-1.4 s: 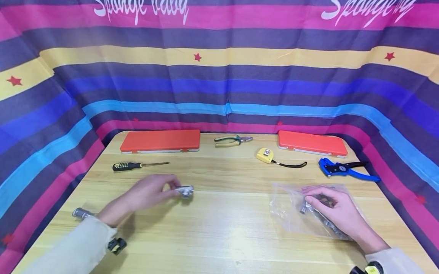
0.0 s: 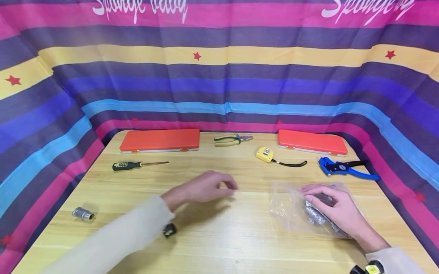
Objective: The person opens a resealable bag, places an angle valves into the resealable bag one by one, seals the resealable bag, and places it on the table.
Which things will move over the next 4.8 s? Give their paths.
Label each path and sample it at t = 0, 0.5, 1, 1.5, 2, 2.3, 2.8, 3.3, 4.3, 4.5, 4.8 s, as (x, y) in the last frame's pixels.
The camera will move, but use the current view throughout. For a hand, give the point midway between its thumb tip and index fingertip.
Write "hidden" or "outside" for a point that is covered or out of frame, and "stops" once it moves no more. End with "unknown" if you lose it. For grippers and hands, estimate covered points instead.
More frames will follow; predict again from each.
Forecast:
silver metal angle valve: (84, 215) (84, 215) (84, 215) (100, 206) (192, 194) (247, 200) (290, 205) (310, 217) (310, 217) hidden hidden
clear resealable plastic bag: (313, 210) (315, 210) (315, 210) (315, 210) (315, 210) (315, 210) (314, 210) (314, 211) (311, 212) (309, 210) (297, 205)
left hand: (234, 195) (122, 185) (75, 213) (90, 209) (187, 197) (243, 204) (292, 216) (291, 219) (290, 241) (279, 234) (254, 203)
right hand: (308, 199) (310, 200) (308, 198) (308, 198) (307, 198) (309, 198) (308, 198) (307, 197) (281, 186) (285, 178) (291, 167)

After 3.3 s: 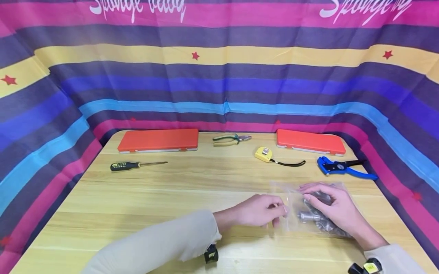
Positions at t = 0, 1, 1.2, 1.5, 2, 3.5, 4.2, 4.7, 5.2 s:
clear resealable plastic bag: (313, 210) (310, 212) (308, 209) (296, 205) (258, 182) (238, 178) (238, 180) (234, 183) (231, 186)
left hand: (290, 219) (289, 240) (278, 234) (253, 203) (225, 153) (212, 153) (208, 156) (216, 161) (214, 161)
right hand: (305, 197) (280, 185) (284, 178) (289, 167) (295, 151) (280, 159) (284, 155) (225, 157) (219, 162)

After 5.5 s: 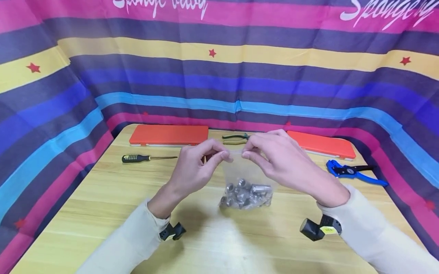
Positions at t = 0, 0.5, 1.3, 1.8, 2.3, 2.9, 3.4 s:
clear resealable plastic bag: (248, 180) (246, 181) (247, 181) (244, 181) (243, 186) (241, 204) (238, 196)
left hand: (228, 158) (224, 159) (217, 157) (214, 156) (209, 163) (212, 164) (214, 156)
right hand: (243, 160) (253, 161) (284, 165) (289, 165) (293, 166) (276, 168) (263, 158)

